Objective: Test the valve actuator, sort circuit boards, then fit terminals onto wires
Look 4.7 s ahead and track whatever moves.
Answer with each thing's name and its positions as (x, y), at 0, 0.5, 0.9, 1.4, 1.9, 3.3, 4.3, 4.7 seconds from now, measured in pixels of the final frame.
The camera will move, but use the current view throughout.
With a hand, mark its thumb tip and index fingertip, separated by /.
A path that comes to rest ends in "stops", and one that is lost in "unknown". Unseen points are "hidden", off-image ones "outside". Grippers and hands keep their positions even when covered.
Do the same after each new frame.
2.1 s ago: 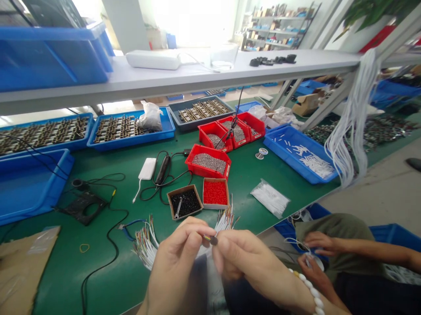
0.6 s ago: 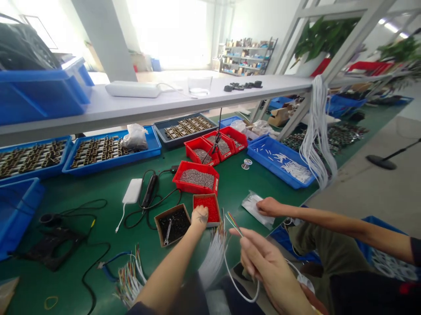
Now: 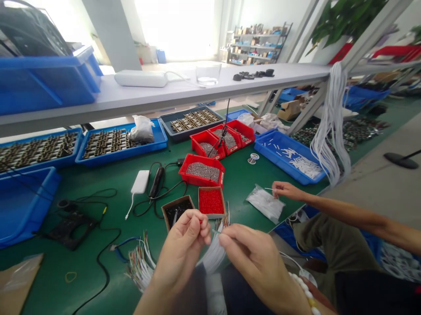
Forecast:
white multi-core cable: (216, 233) (206, 245) (213, 241) (213, 279) (199, 259) (229, 269) (177, 252) (177, 252)
small black sleeve: hidden hidden hidden (207, 249) hidden (240, 216) (206, 234) (206, 234)
small red ring: (201, 222) (204, 241) (203, 243) (201, 246) hidden (240, 211) (208, 232) (208, 232)
left hand: (200, 214)/(204, 220) (204, 237)/(200, 238) (218, 253)/(214, 249) (198, 238)/(204, 244) (194, 239)/(192, 252) (222, 268)/(230, 263) (206, 258)/(203, 255) (193, 220)/(191, 215)
right hand: (219, 234)/(218, 249) (207, 246)/(221, 270) (215, 237)/(199, 232) (206, 247)/(199, 255) (203, 260)/(197, 270) (241, 217)/(227, 210) (211, 242)/(212, 247) (224, 219)/(211, 226)

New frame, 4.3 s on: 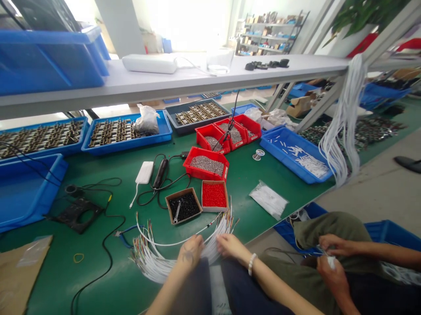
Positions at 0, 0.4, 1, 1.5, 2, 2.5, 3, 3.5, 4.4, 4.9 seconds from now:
white multi-core cable: hidden (218, 240) (211, 243) (204, 248) (225, 257) (219, 255) (217, 255) (215, 249) (217, 254) (222, 253)
left hand: (208, 249)/(205, 246) (196, 212)/(194, 208) (194, 201)/(197, 203) (194, 215)/(195, 218) (194, 230)/(199, 237) (166, 233)/(178, 250) (168, 232)/(180, 251) unknown
right hand: (213, 234)/(213, 239) (229, 212)/(214, 218) (223, 220)/(217, 235) (208, 222)/(200, 223) (227, 214)/(221, 219) (221, 217)/(217, 222) (218, 213)/(215, 219) (215, 212)/(213, 218) (208, 226)/(207, 232) (218, 216)/(214, 219)

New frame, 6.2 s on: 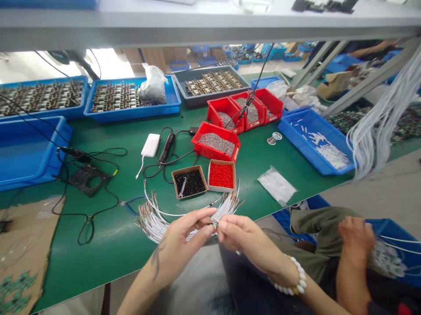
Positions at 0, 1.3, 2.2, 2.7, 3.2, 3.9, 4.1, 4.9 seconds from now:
white multi-core cable: (218, 224) (228, 232) (216, 226) (224, 225) (251, 241) (241, 218) (244, 218) (248, 219)
small black sleeve: (214, 225) (226, 228) (208, 218) hidden hidden hidden hidden hidden
small red ring: hidden hidden hidden hidden hidden (233, 201) (239, 210) (248, 217)
left hand: (209, 224)/(214, 212) (226, 231)/(224, 219) (205, 216)/(206, 218) (215, 203)/(218, 202) unknown
right hand: (218, 221)/(223, 240) (229, 235)/(228, 254) (233, 228)/(216, 239) (238, 223)/(223, 221) (257, 214)/(243, 218) (251, 216)/(243, 228) (252, 220)/(246, 236) (257, 220)/(244, 242)

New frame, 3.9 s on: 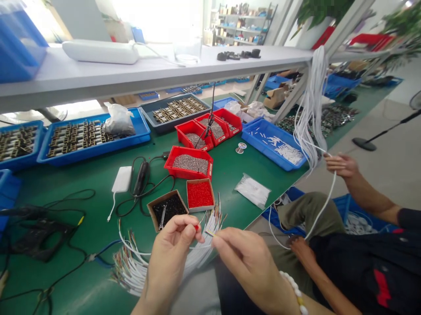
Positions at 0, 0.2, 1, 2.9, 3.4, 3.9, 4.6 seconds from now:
white multi-core cable: (210, 241) (214, 244) (225, 243) hidden (254, 253) (177, 258) (164, 250)
small red ring: (197, 227) (204, 235) (213, 240) hidden (209, 233) hidden hidden
left hand: (196, 224)/(197, 225) (201, 231)/(204, 230) (217, 243)/(214, 234) unknown
right hand: (215, 238)/(212, 252) (215, 243)/(216, 261) (217, 243)/(215, 268) unknown

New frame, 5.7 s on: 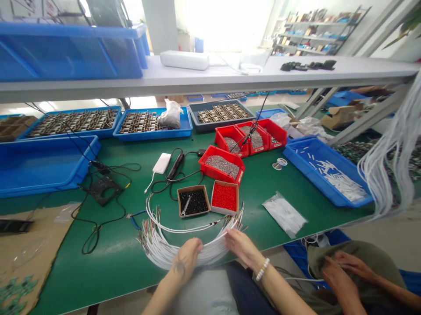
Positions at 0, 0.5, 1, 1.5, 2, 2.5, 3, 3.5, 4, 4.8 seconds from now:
white multi-core cable: (209, 243) (207, 278) (221, 272) (216, 248) (215, 248) (220, 256) (228, 258) (245, 240) (242, 235) (225, 236)
small black sleeve: hidden hidden hidden (203, 211) (210, 216) (227, 247) (236, 247) hidden hidden hidden
left hand: (203, 244)/(203, 252) (196, 210)/(194, 207) (207, 200)/(205, 196) (204, 207)/(205, 207) (210, 214)/(211, 210) (230, 246)/(231, 245) (232, 245)/(238, 245) (230, 201)/(226, 200) (235, 201)/(228, 201) (205, 206)/(205, 204)
right hand: (225, 227)/(226, 233) (235, 224)/(231, 229) (243, 229)/(232, 237) (232, 235)/(219, 250) (231, 239)/(219, 254) (230, 247)/(217, 250) (240, 242)/(224, 219) (248, 243)/(221, 239) (237, 241)/(219, 233) (235, 247)/(220, 238)

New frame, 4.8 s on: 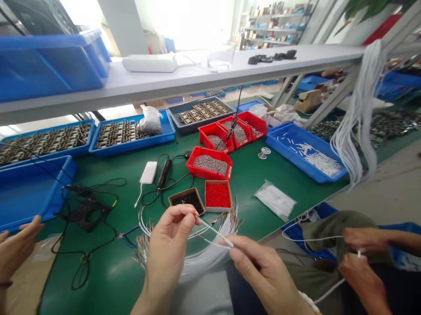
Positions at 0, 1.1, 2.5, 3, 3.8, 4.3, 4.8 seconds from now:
white multi-core cable: (214, 244) (218, 253) (170, 242) (169, 242) (169, 242) hidden hidden
white multi-core cable: hidden hidden hidden (209, 249) (218, 265) (237, 256) (220, 240)
small red ring: (195, 215) (214, 247) (213, 217) hidden hidden hidden hidden
left hand: (192, 215)/(192, 211) (211, 238)/(210, 249) (175, 242)/(178, 244) (209, 251)/(206, 249) (195, 208)/(193, 207) (189, 202)/(191, 205) (209, 211)/(208, 210)
right hand: (229, 250)/(213, 243) (221, 258)/(216, 268) (208, 219)/(209, 218) (220, 232)/(220, 234) (227, 226)/(217, 232) (243, 229)/(225, 236) (244, 236)/(230, 248)

